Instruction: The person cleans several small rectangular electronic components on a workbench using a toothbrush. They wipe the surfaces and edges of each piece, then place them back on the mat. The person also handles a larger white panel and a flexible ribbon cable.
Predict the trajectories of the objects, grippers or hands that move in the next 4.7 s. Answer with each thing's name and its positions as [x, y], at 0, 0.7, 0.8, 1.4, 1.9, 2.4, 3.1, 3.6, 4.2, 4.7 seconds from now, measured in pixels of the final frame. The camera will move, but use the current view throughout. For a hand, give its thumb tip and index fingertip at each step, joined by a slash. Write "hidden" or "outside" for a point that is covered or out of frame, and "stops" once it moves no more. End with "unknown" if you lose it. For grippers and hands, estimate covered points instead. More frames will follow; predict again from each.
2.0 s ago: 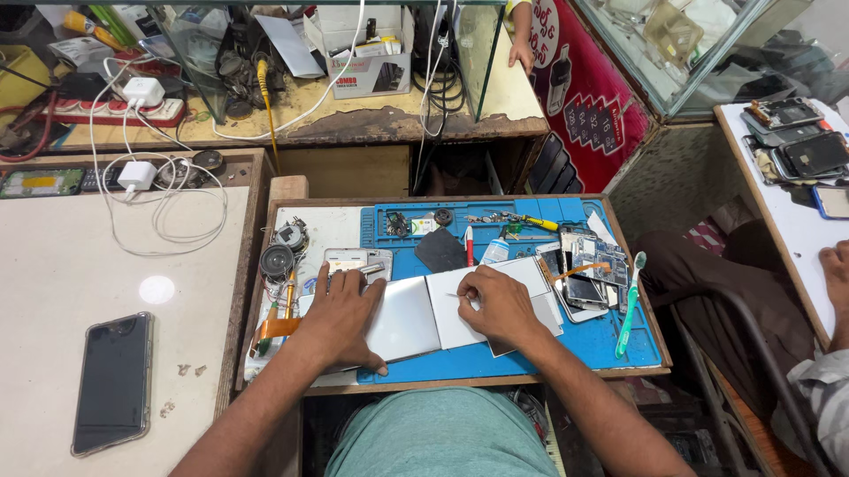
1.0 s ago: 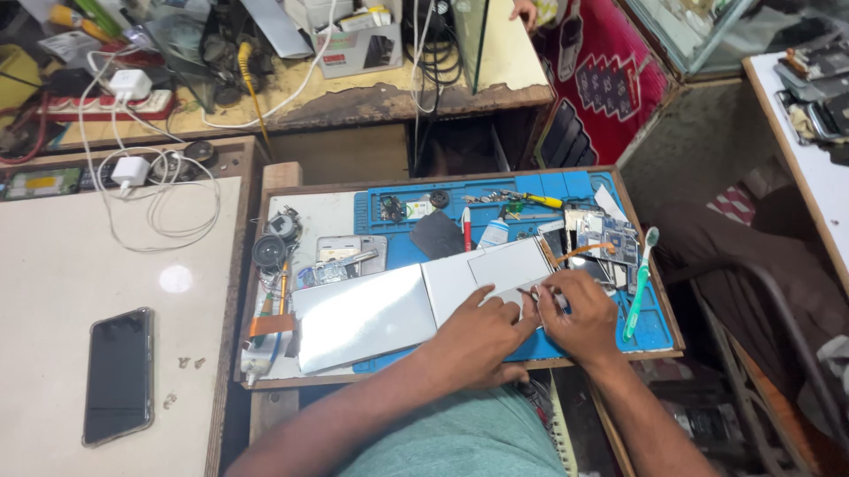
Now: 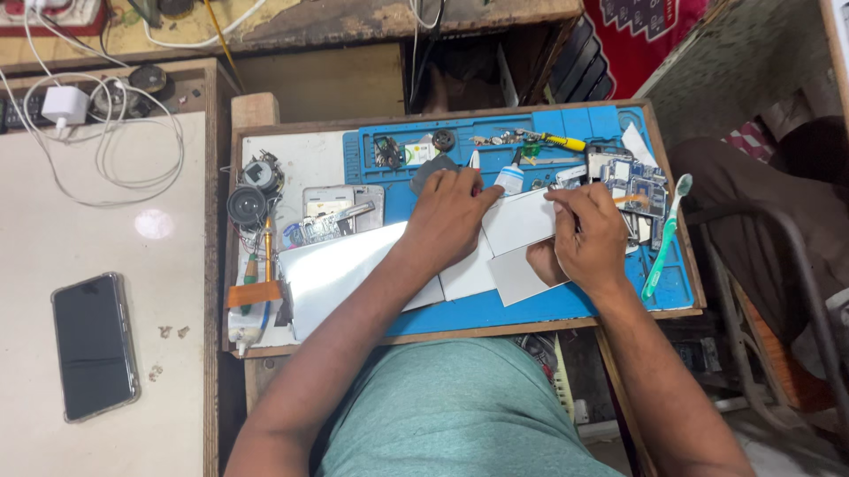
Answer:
thin metal tweezers: [573, 219] [553, 233] [546, 231] stops
left hand: [471, 212]/[496, 191] [490, 211]/[492, 201] [491, 214]/[493, 203] [486, 228]/[481, 225] [475, 210]/[472, 209] [481, 179]/[467, 184] [472, 188]/[468, 188] [473, 174]/[460, 148] [481, 201]/[486, 160] [503, 286]/[486, 214]
right hand: [559, 205]/[549, 196] [534, 231]/[541, 207] stops

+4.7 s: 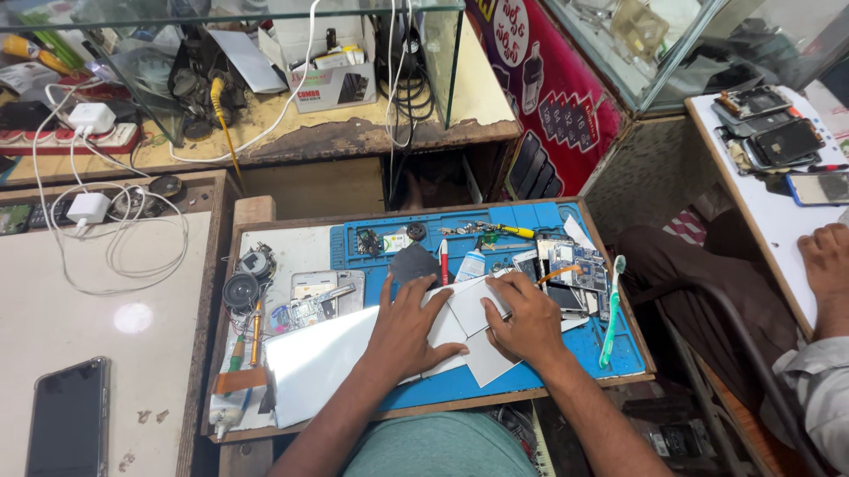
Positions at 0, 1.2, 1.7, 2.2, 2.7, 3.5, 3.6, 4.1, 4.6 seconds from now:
left hand: [467, 355]/[448, 290] [466, 350]/[446, 298] [466, 348]/[447, 299] [466, 345]/[446, 298] [465, 347]/[445, 298] [462, 336]/[444, 295] [460, 335]/[443, 293] [439, 313]/[440, 292] [444, 308]/[441, 287]
right hand: [485, 303]/[488, 282] [496, 295]/[495, 278] [500, 295]/[494, 279] [501, 294]/[495, 279] [498, 293]/[494, 280] [496, 297]/[493, 281] stops

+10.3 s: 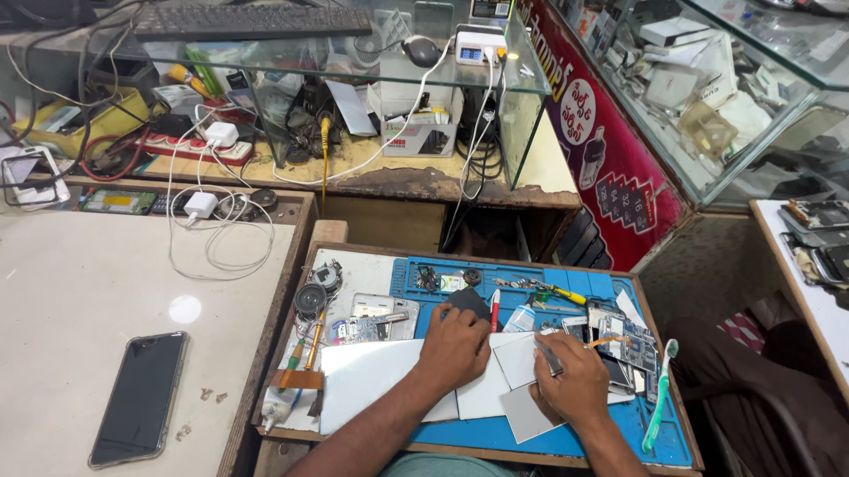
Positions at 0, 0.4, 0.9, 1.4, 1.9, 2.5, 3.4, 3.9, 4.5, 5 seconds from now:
left hand: [486, 340]/[484, 333] [485, 340]/[483, 333] [486, 336]/[483, 333] [485, 334]/[480, 336] [485, 334]/[481, 332] [475, 333]/[481, 330] stops

